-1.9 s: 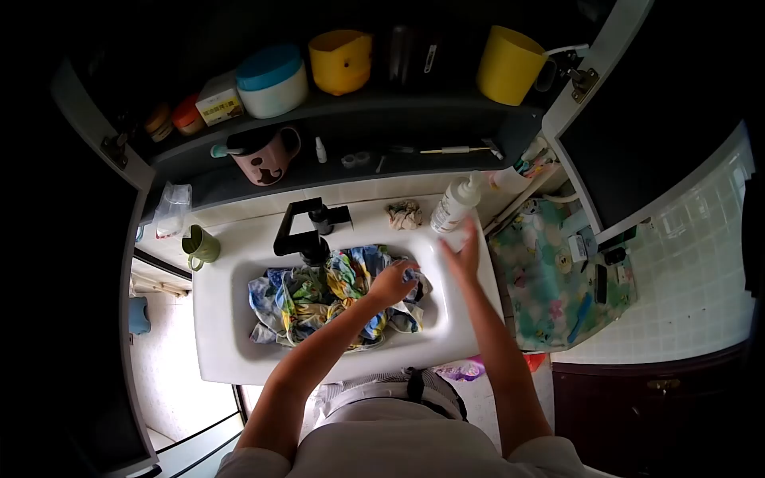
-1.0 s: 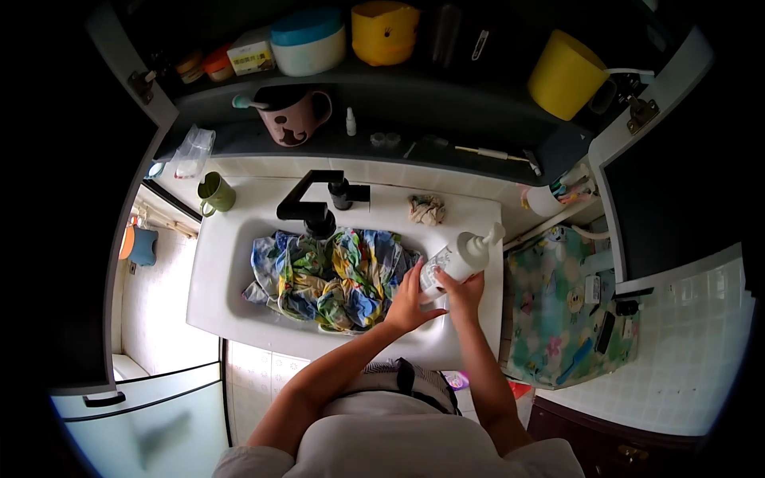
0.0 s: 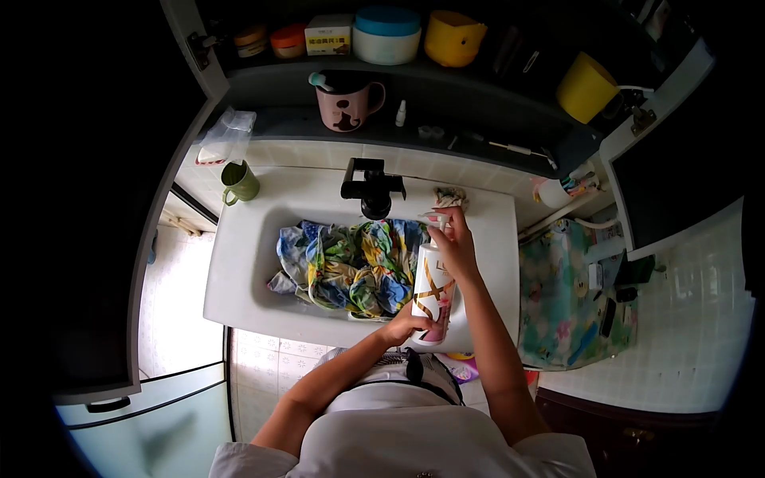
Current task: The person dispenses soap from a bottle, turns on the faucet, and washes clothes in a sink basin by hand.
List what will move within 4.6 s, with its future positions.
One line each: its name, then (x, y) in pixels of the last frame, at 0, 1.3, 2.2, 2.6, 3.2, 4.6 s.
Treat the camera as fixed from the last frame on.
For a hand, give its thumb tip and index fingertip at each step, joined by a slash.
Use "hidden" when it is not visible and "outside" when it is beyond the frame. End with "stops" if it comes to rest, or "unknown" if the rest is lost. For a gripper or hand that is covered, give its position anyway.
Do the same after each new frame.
white pump soap bottle: (433, 287) (420, 282) (470, 263) (508, 216) (509, 204) (509, 204)
left hand: (430, 328)/(444, 298) (429, 324)/(429, 300) (459, 311)/(456, 280) (466, 271)/(469, 262) (394, 273)/(397, 247) (381, 285)/(386, 252)
right hand: (432, 227)/(438, 213) (430, 218)/(430, 217) (449, 275)/(471, 265) (491, 218)/(519, 215) (403, 262)/(414, 238) (387, 276)/(395, 252)

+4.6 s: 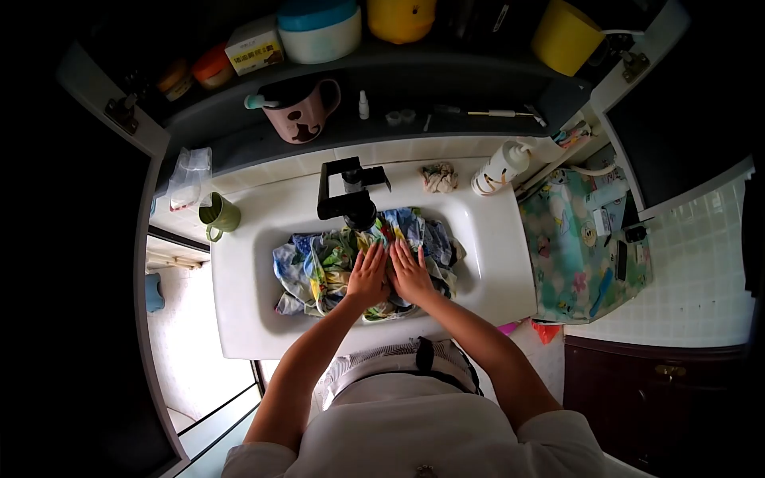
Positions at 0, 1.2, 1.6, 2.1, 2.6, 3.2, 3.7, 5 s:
left hand: (387, 283)/(384, 249) (386, 288)/(381, 255) (386, 281)/(381, 252) (387, 285)/(381, 253) (383, 289)/(379, 258) (391, 270)/(389, 231) (392, 271)/(386, 242) (394, 290)/(387, 249)
right hand: (391, 273)/(393, 247) (387, 279)/(390, 253) (389, 274)/(388, 248) (389, 273)/(388, 249) (388, 281)/(386, 256) (391, 261)/(398, 231) (387, 265)/(393, 236) (390, 279)/(394, 252)

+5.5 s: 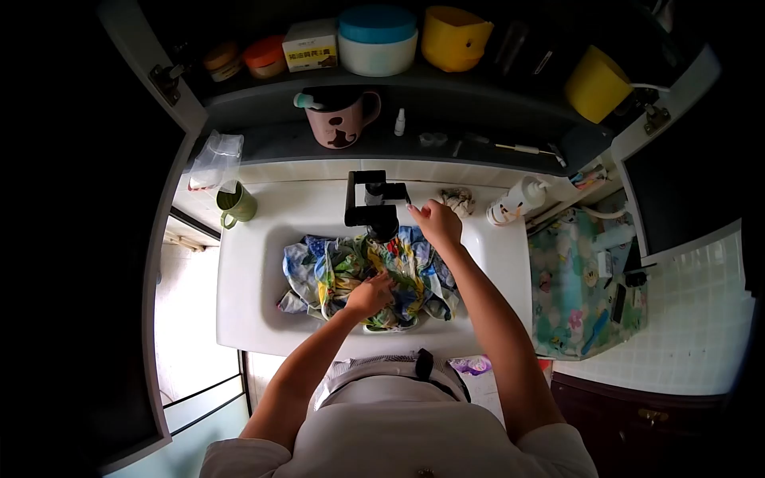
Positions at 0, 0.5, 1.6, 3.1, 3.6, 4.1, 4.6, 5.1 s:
left hand: (391, 297)/(388, 278) (369, 244)/(385, 244) (362, 243)/(381, 245) (352, 245)/(364, 244) (359, 248)/(369, 245) (363, 252)/(375, 246) (361, 248)/(371, 245) (374, 257)/(391, 255)
right hand: (410, 208)/(426, 218) (403, 209)/(424, 215) (435, 251)/(427, 259) (396, 243)/(383, 246) (400, 247)/(388, 248) (385, 248)/(380, 250) (394, 244)/(382, 245) (422, 253)/(406, 258)

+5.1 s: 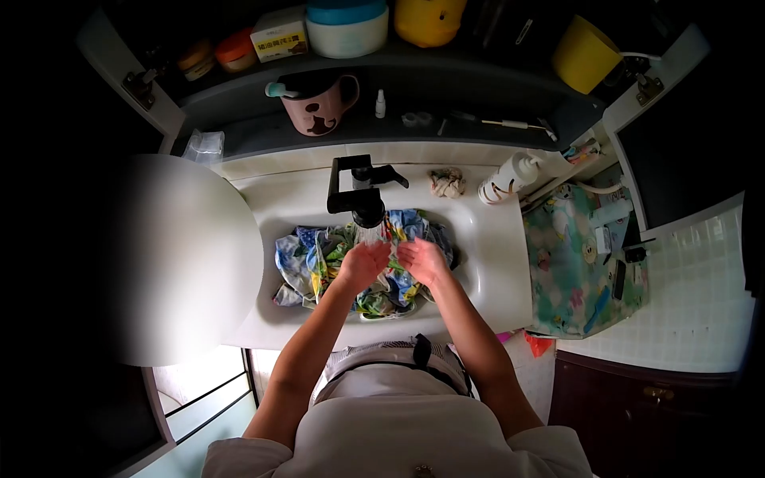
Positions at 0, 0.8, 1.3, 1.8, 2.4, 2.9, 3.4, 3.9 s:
left hand: (366, 243)/(382, 241) (344, 242)/(353, 236) (378, 268)/(375, 243) (379, 289)/(373, 262) unknown
right hand: (414, 237)/(398, 243) (410, 186)/(415, 180) (392, 244)/(403, 221) (386, 263)/(399, 236) (375, 260)/(391, 237) (379, 260)/(392, 241) (383, 267)/(389, 249) (395, 257)/(402, 237)

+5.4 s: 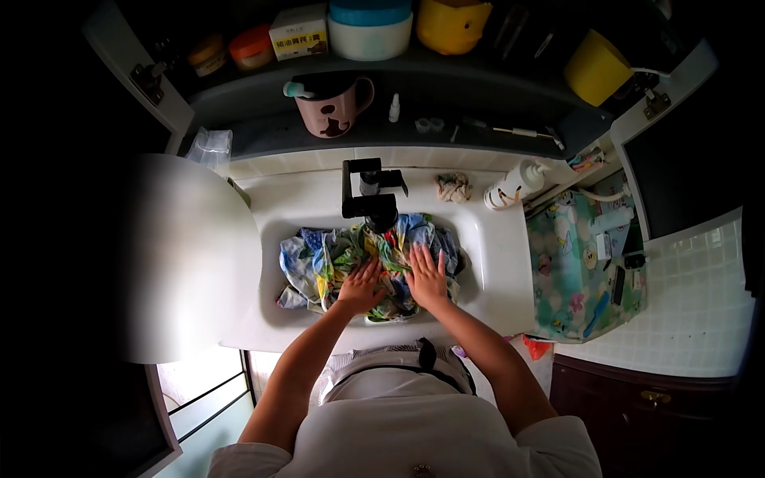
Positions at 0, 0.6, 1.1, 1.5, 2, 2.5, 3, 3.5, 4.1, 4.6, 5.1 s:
right hand: (405, 274)/(415, 248) (404, 275)/(408, 252) (388, 290)/(388, 268) (391, 277)/(388, 255) (390, 271)/(387, 253) (389, 277)/(388, 260) (385, 279)/(384, 256) (384, 279)/(384, 257) (386, 286)/(388, 264) stops

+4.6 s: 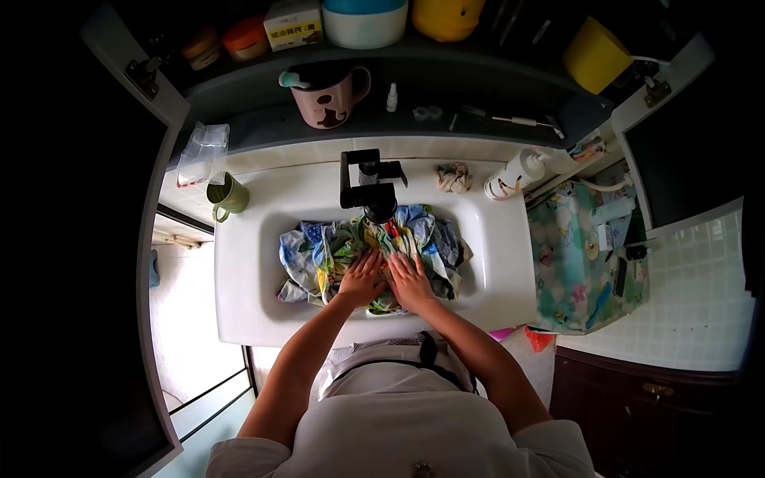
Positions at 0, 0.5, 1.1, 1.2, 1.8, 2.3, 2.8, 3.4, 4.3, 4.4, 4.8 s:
colorful patterned garment: (371, 258) (369, 258) (370, 257) (371, 257) (372, 256) (372, 258) (373, 262) (407, 267) (393, 268) (377, 269) (369, 262)
left hand: (384, 284)/(379, 255) (384, 284)/(379, 254) (400, 263)/(397, 230) (397, 262)/(397, 229) (398, 264)/(395, 229) (401, 239)/(377, 237) (367, 242)/(364, 248) (387, 267)/(365, 251) (293, 266)/(294, 265) (296, 273)/(295, 269) (357, 262)/(328, 236)
right hand: (390, 281)/(391, 259) (393, 280)/(392, 259) (404, 254)/(407, 230) (398, 254)/(407, 230) (406, 251)/(416, 227) (410, 229)/(425, 236) (439, 235)/(436, 236) (583, 234)/(562, 211) (551, 202)/(534, 196) (459, 225)/(451, 221) (368, 270)/(369, 237)

